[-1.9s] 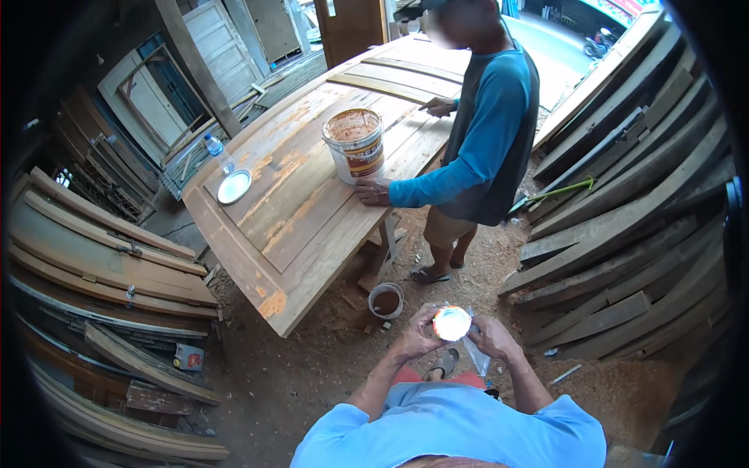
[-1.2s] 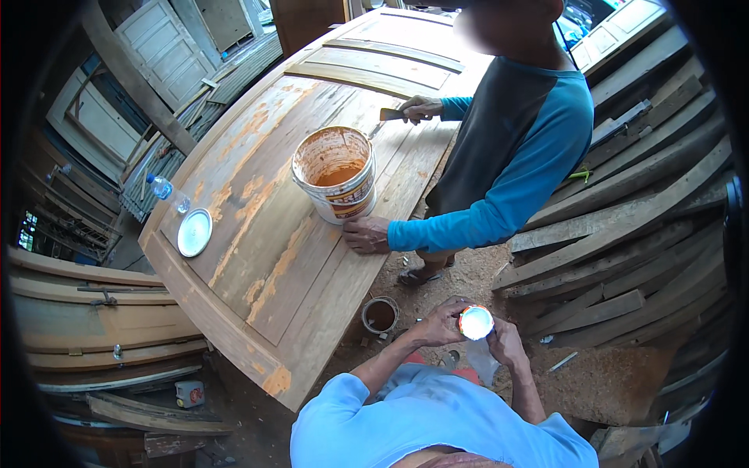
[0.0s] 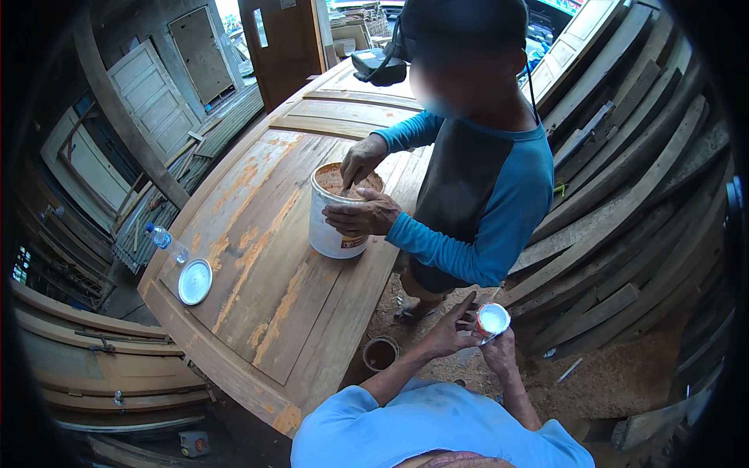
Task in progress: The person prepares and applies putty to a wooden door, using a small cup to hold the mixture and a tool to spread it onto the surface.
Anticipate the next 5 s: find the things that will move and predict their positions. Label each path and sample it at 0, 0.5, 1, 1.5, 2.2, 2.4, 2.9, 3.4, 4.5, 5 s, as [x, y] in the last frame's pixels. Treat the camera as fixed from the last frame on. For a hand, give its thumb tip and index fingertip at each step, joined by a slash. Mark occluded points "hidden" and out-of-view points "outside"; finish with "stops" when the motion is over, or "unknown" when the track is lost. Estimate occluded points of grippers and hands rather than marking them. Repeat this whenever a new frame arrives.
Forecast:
small red can with white top: [493, 321] [502, 315] [516, 313] [520, 310] [533, 315] [527, 317] [524, 315] [531, 321] [516, 326] [504, 323]
clear plastic bag: [472, 331] [471, 316] [476, 317] [477, 318] [474, 290] [477, 293] [481, 311] [471, 297] [481, 338] [467, 340]
left hand: [479, 338]/[473, 295] [464, 333]/[457, 307] [458, 323]/[459, 321] [450, 321]/[445, 317] [446, 296]/[441, 296] [449, 302]/[445, 302] [452, 314]/[453, 314] [439, 296]/[434, 300] [466, 342]/[472, 331] [459, 337]/[465, 316]
right hand: [475, 337]/[483, 318] [481, 332]/[488, 315] [495, 327]/[502, 312] [499, 324]/[508, 307] [510, 329]/[525, 304] [505, 332]/[518, 310] [503, 330]/[514, 307] [508, 335]/[520, 312] [497, 342]/[505, 320] [486, 341]/[492, 320]

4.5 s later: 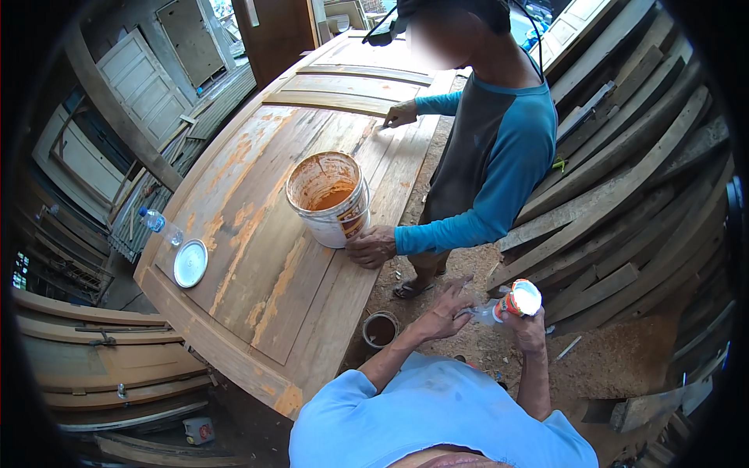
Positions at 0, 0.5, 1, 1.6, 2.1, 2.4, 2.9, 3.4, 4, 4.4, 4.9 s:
small red can with white top: [521, 300] [508, 296] [502, 297] [483, 301] [463, 295] [461, 295] [477, 309] [473, 314] [476, 319] [471, 313] [467, 316]
clear plastic bag: [485, 312] [470, 314] [466, 289] [466, 264] [462, 262] [462, 264] [489, 280] [493, 290] [501, 306] [506, 314] [504, 305]
left hand: [469, 316]/[475, 305] [462, 311]/[468, 290] [469, 327]/[468, 289] [473, 315]/[472, 285] [462, 309]/[459, 285] [469, 310]/[465, 288] [483, 329]/[482, 302] [476, 335]/[479, 307] [475, 338]/[480, 302] [474, 334]/[473, 295] [469, 335]/[471, 297]
right hand: [501, 316]/[509, 294] [490, 316]/[496, 293] [483, 315]/[490, 293] [465, 317]/[475, 294] [459, 318]/[463, 291] [484, 307]/[487, 292] [484, 309]/[479, 300] [487, 306]/[484, 288] [509, 312]/[504, 305] [514, 315]/[513, 312] [511, 309]/[513, 310]

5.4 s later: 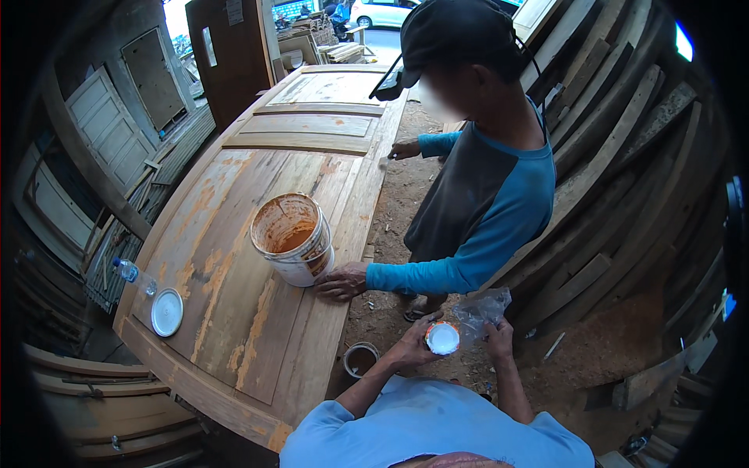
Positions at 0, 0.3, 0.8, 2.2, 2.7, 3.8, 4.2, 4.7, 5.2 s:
small red can with white top: [441, 339] [441, 341] [439, 339] [455, 334] [445, 330] [426, 322] [427, 320] [432, 321] [434, 333]
clear plastic bag: [480, 312] [475, 315] [468, 314] [470, 312] [478, 331] [477, 349] [450, 352] [477, 340] [510, 307]
right hand: [485, 323]/[484, 316] [480, 323]/[479, 316] [466, 328]/[463, 317] [475, 334]/[474, 327] [502, 322]/[498, 311] [471, 323]/[468, 290] [466, 338]/[462, 313] [499, 313]/[497, 310] [536, 303]/[544, 307]

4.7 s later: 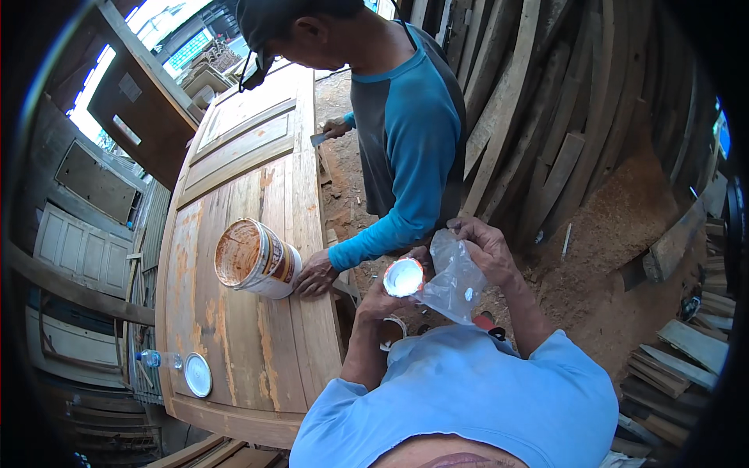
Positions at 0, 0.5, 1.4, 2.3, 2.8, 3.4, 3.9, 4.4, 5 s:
small red can with white top: [404, 277] [411, 289] [423, 275] [398, 266] [394, 274] [432, 284] [428, 280] [405, 279] [408, 277]
clear plastic bag: [452, 278] [472, 231] [453, 258] [440, 262] [445, 254] [437, 249] [445, 257] [439, 252] [440, 290]
left hand: [412, 303]/[411, 265] [423, 309]/[418, 260] [437, 295]/[429, 264] [413, 285]/[404, 252] [413, 292]/[394, 242] [432, 306]/[433, 258] [432, 304]/[431, 263] [415, 305]/[413, 266] [416, 300]/[413, 262]
right hand: [462, 242]/[459, 240] [499, 215]/[510, 215] [458, 245]/[466, 234] [461, 266]/[453, 256] [466, 248]/[460, 238] [452, 260]/[448, 253] [456, 242]/[452, 240] [469, 230]/[454, 213] [448, 274]/[431, 268]

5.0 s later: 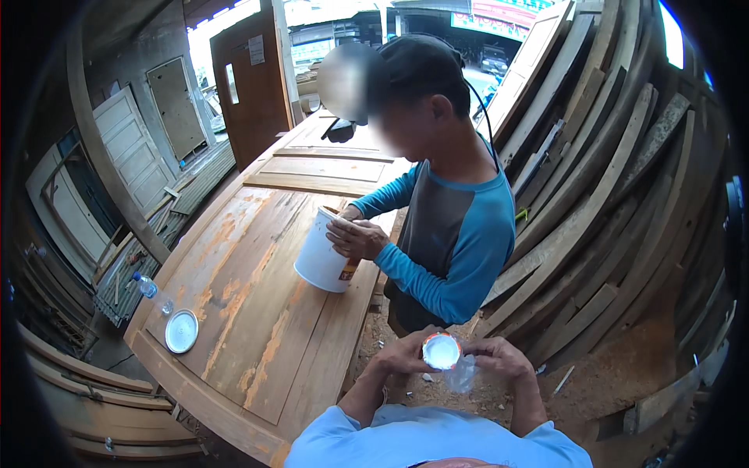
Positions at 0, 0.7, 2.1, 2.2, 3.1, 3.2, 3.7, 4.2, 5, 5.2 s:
small red can with white top: [441, 351] [436, 351] [430, 345] [439, 350] [447, 370] [447, 368] [451, 366] [448, 358] [460, 368] [467, 370]
clear plastic bag: [461, 372] [449, 374] [467, 351] [471, 353] [469, 362] [472, 367] [478, 364] [474, 355] [494, 364] [503, 366]
left hand: [439, 372]/[451, 341] [436, 371]/[446, 345] [430, 373]/[449, 333] [433, 376]/[454, 338] [440, 389]/[457, 362] [440, 390]/[460, 363] [441, 388]/[462, 362] [438, 379]/[460, 353] [450, 392]/[476, 366] [455, 392]/[482, 364]
right hand: [472, 362]/[461, 352] [465, 369]/[464, 361] [486, 357]/[483, 352] [481, 356]/[481, 352] [465, 368]/[463, 370] [470, 366]/[466, 370] [486, 363]/[478, 360] [473, 355]/[467, 340] [511, 345]/[506, 356] [522, 344]/[516, 354]

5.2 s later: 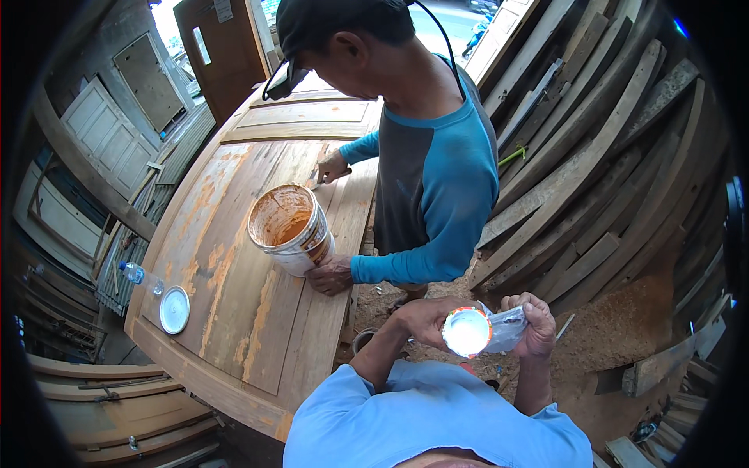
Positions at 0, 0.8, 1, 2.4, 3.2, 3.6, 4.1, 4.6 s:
small red can with white top: [466, 332] [441, 320] [436, 326] [427, 327] [416, 311] [423, 316] stops
clear plastic bag: [506, 329] [470, 319] [468, 328] [509, 309] [487, 326] [491, 323] [483, 317] [538, 286]
left hand: [454, 357]/[482, 325] [433, 346]/[454, 316] [427, 354]/[451, 324] [424, 359]/[455, 311] [413, 342]/[432, 299] [423, 345]/[438, 312] [433, 346]/[450, 291] [430, 341]/[442, 288]
right hand: [527, 304]/[520, 315] [472, 312]/[468, 298] [471, 320]/[469, 322] [570, 289]/[556, 286] [497, 303]/[504, 278] [511, 298]/[503, 285] [504, 295]/[511, 292] [550, 294]/[555, 290]

